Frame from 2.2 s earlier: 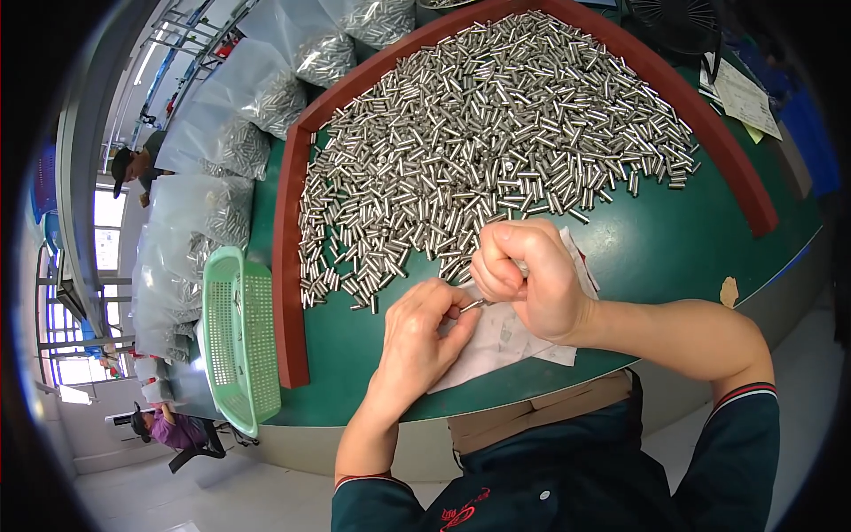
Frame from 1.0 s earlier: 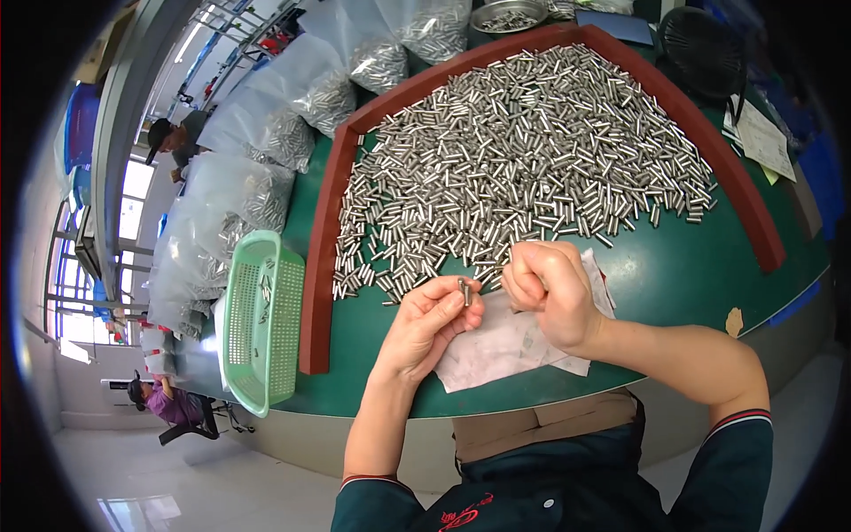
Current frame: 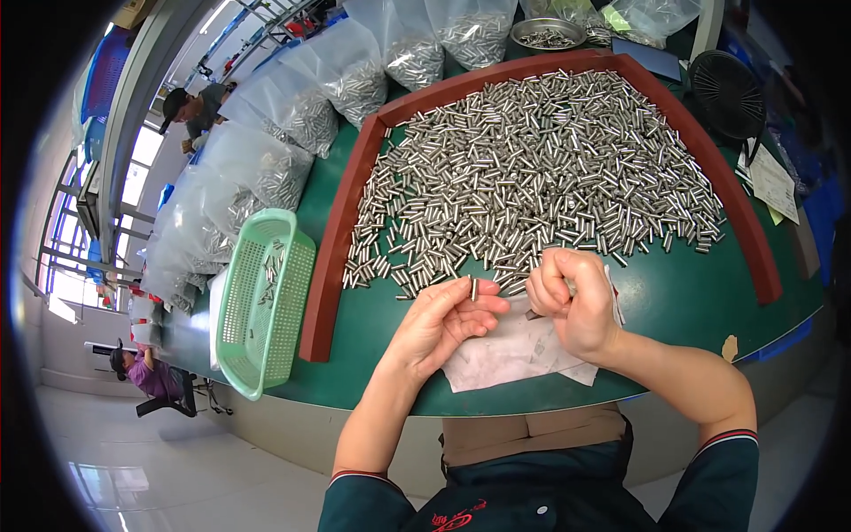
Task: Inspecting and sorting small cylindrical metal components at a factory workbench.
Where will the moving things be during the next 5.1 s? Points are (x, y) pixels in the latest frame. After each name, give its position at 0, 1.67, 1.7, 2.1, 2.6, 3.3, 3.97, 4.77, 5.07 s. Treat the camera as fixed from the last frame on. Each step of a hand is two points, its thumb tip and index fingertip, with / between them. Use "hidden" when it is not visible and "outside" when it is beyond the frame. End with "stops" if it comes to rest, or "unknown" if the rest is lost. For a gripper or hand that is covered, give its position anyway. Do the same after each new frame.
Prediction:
small metal scraper blade: hidden (534, 311) (536, 312) (533, 314) (543, 296) (526, 314) stops
left hand: (462, 284)/(489, 288) (489, 334)/(506, 322) (485, 329)/(504, 317) (395, 351)/(399, 339) (343, 478)/(339, 483) (398, 313)/(391, 309) (498, 321)/(495, 315) (497, 324)/(490, 323) (497, 321)/(489, 323)

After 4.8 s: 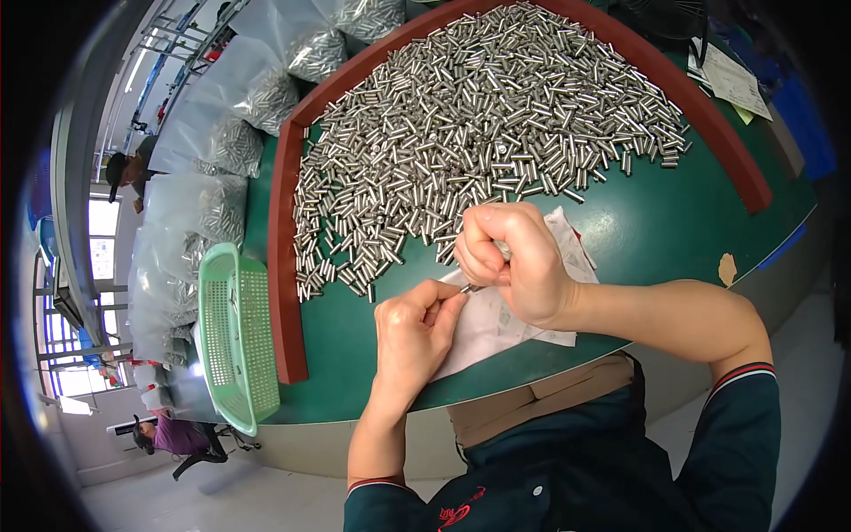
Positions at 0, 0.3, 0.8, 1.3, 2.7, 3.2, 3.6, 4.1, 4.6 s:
small steel pin: (464, 290) (463, 289) (465, 289) (426, 280) (464, 292) (451, 288) (403, 273) hidden hidden
left hand: (455, 299)/(447, 300) (454, 296)/(447, 300) (456, 295)/(448, 301) (423, 287)/(424, 278) (454, 305)/(446, 302) (436, 297)/(429, 298) (389, 278)/(405, 261) (411, 256)/(403, 257) (419, 261)/(412, 256)
right hand: (476, 219)/(506, 261) (466, 235)/(494, 277) (467, 223)/(495, 265) (493, 195)/(517, 249) (481, 206)/(510, 256) (479, 200)/(510, 249) (489, 207)/(515, 247) (490, 203)/(515, 246) (489, 196)/(516, 246)

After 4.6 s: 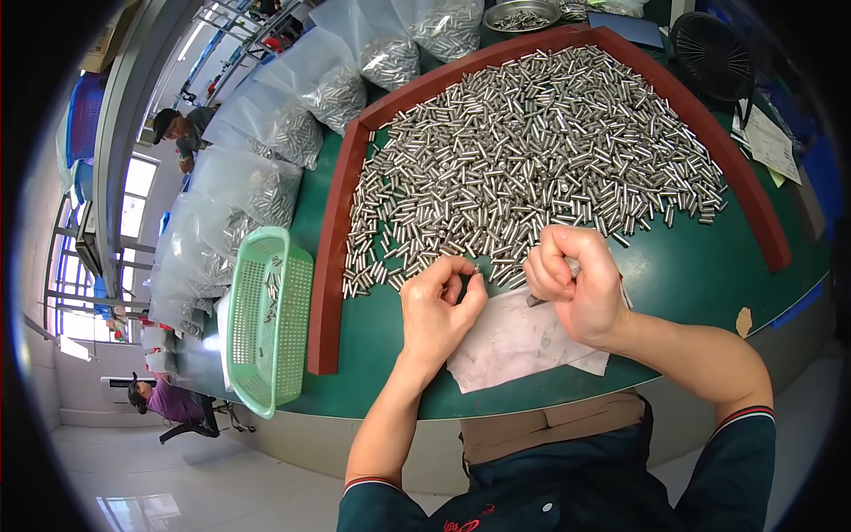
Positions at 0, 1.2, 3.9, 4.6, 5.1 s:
small steel pin: (476, 269) (446, 281) (470, 275) (508, 311) (507, 311)
left hand: (471, 280)/(465, 274) (429, 283)/(449, 284) (471, 286)/(477, 283) (496, 318)/(489, 318) (497, 317)/(488, 319)

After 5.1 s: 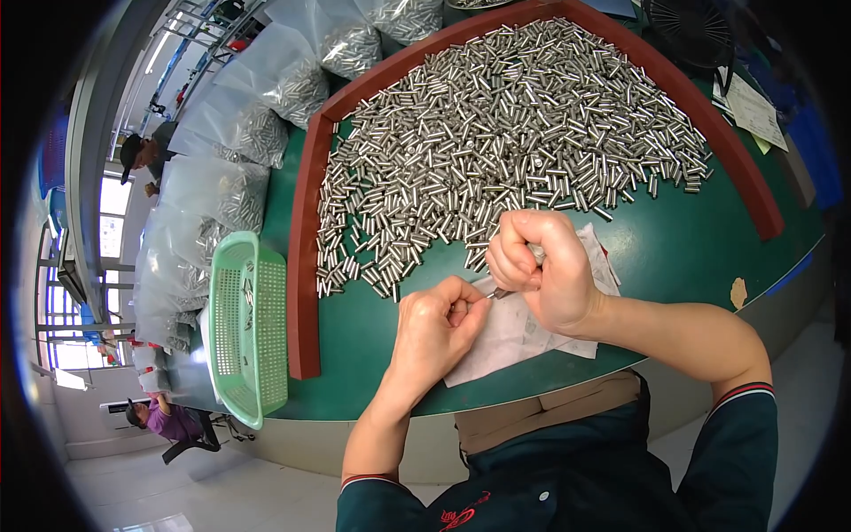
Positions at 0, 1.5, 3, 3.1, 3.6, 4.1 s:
small metal scraper blade: (501, 293) (490, 295) (511, 291) (513, 290) (573, 238) hidden
small steel pin: (488, 297) (494, 291) (408, 258) (397, 258) hidden hidden
left hand: (478, 304)/(469, 306) (487, 298)/(479, 301) (391, 248)/(409, 256) (387, 248)/(403, 257) (433, 267)/(439, 258) (430, 267)/(431, 256)
right hand: (512, 217)/(534, 265) (513, 235)/(533, 279) (541, 208)/(558, 262) (543, 209)/(560, 261) (533, 313)/(552, 318) (518, 344)/(537, 342)

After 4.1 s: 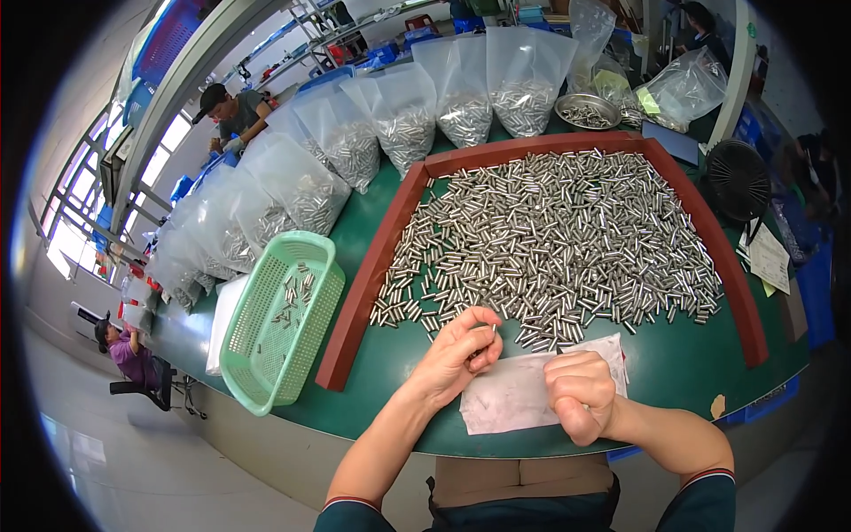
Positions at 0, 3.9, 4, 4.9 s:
left hand: (491, 333)/(494, 325) (508, 323)/(502, 318) (504, 318)/(500, 315) (477, 313)/(489, 306)
right hand: (553, 406)/(566, 408) (574, 330)/(580, 368) (572, 331)/(578, 369) (577, 326)/(583, 365)

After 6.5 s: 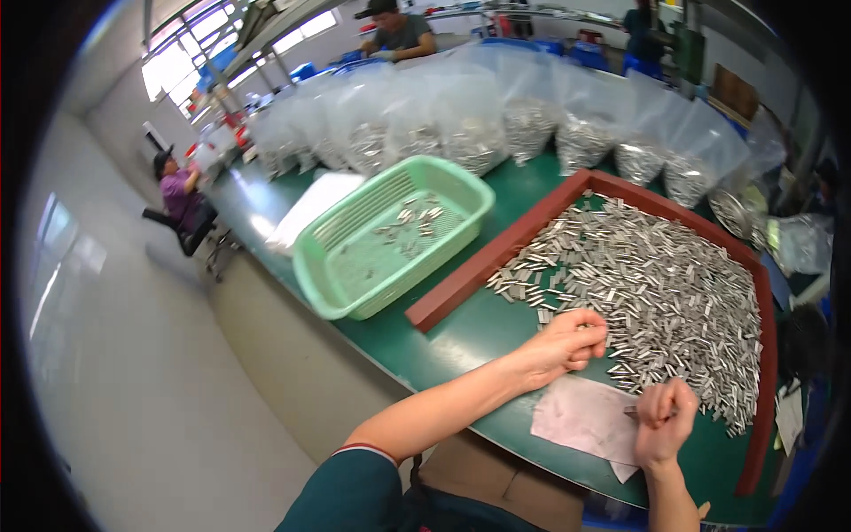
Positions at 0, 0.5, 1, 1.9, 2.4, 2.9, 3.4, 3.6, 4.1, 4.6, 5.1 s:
small metal scraper blade: (632, 411) (628, 407) (624, 413) (648, 416) stops
small steel pin: (590, 328) (586, 325) (563, 276) hidden hidden hidden hidden hidden hidden hidden hidden
left hand: (601, 332)/(598, 329) (603, 330)/(601, 326) (556, 274)/(563, 274) (597, 349)/(599, 349) (595, 340)/(600, 349) (582, 342)/(569, 340) (589, 342)/(576, 346) (589, 341)/(587, 345) (593, 342)/(597, 350) (572, 302)/(567, 334) (589, 343)/(588, 335)
right hand: (679, 383)/(664, 417) (681, 377)/(664, 412) (673, 389)/(649, 414) (655, 389)/(637, 418) stops

